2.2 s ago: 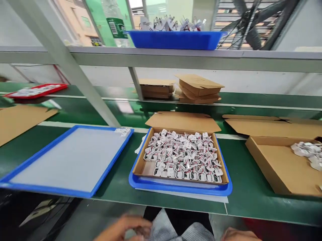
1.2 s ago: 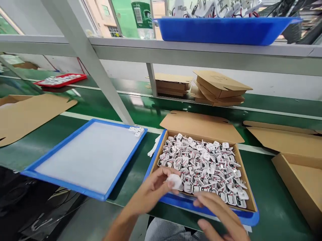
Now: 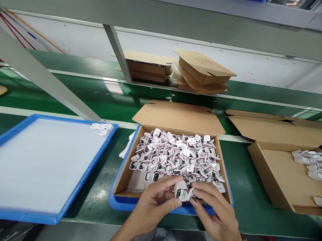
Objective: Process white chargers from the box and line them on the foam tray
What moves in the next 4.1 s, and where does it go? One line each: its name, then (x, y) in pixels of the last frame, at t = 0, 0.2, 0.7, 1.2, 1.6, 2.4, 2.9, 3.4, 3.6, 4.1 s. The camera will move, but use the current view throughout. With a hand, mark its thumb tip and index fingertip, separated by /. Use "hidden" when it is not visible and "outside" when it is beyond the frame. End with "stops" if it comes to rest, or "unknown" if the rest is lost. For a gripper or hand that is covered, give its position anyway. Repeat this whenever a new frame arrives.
white charger: (183, 192) (175, 188) (170, 193) (178, 210) (176, 209) (163, 192) (145, 202) (175, 212) (177, 212) (177, 198)
left hand: (181, 201)/(184, 181) (175, 197)/(176, 180) (166, 202)/(171, 186) (171, 221)/(181, 207) (168, 220)/(176, 205) (155, 200)/(160, 189) (142, 204)/(150, 187) (169, 221)/(173, 210) (171, 223)/(178, 215) (170, 206)/(172, 193)
right hand: (196, 200)/(192, 193) (187, 199)/(181, 190) (177, 209)/(171, 195) (182, 221)/(181, 198) (180, 218)/(179, 195) (166, 200)/(169, 173) (174, 235)/(175, 197) (180, 230)/(179, 201) (183, 223)/(178, 201) (182, 205)/(180, 186)

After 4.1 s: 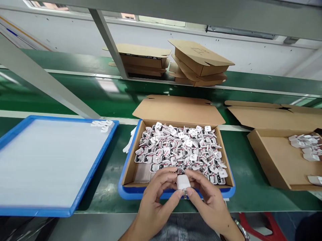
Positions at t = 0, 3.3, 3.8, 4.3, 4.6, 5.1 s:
white charger: (183, 183) (96, 130) stops
white charger: (154, 167) (154, 167) (171, 187) (179, 181) (183, 184) (185, 188)
left hand: (177, 190)/(179, 178) (156, 177)/(155, 162) (166, 198)/(172, 175) (178, 188)/(182, 178) (181, 190)/(186, 181) (185, 190)/(186, 186)

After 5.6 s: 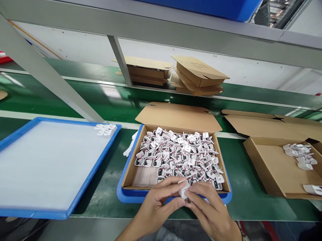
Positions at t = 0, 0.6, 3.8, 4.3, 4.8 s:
white charger: (184, 191) (183, 193) (86, 131) (94, 133) (94, 133)
white charger: (160, 183) (160, 183) (160, 183) (160, 182) (153, 178)
left hand: (183, 200)/(188, 184) (178, 201)/(185, 189) (89, 129)/(84, 122) (158, 181)/(159, 182) (150, 177)/(157, 172)
right hand: (192, 203)/(185, 195) (186, 200)/(182, 182) unknown

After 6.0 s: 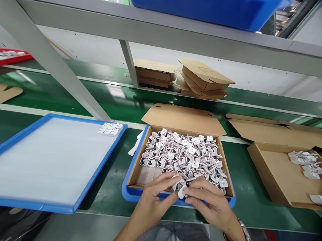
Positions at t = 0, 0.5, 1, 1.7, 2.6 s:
left hand: (177, 192)/(184, 178) (180, 195)/(186, 180) (180, 191)/(183, 187) (181, 196)/(189, 184) (181, 199)/(189, 191)
right hand: (189, 201)/(184, 190) (191, 206)/(184, 199) (187, 205)/(184, 196) (188, 201)/(190, 176) (188, 200)/(186, 181)

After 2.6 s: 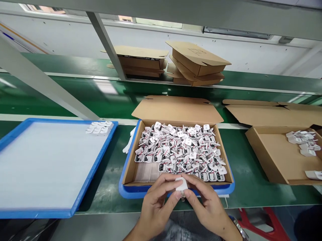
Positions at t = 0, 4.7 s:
white charger: (181, 185) (96, 138)

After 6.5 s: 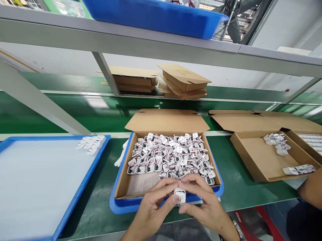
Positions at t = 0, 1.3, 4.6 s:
white charger: (180, 196) (178, 195) (75, 154)
left hand: (177, 196)/(184, 183) (175, 198)/(180, 187) (153, 195)/(150, 169)
right hand: (182, 205)/(179, 187) (183, 200)/(179, 184) (188, 193)/(183, 180)

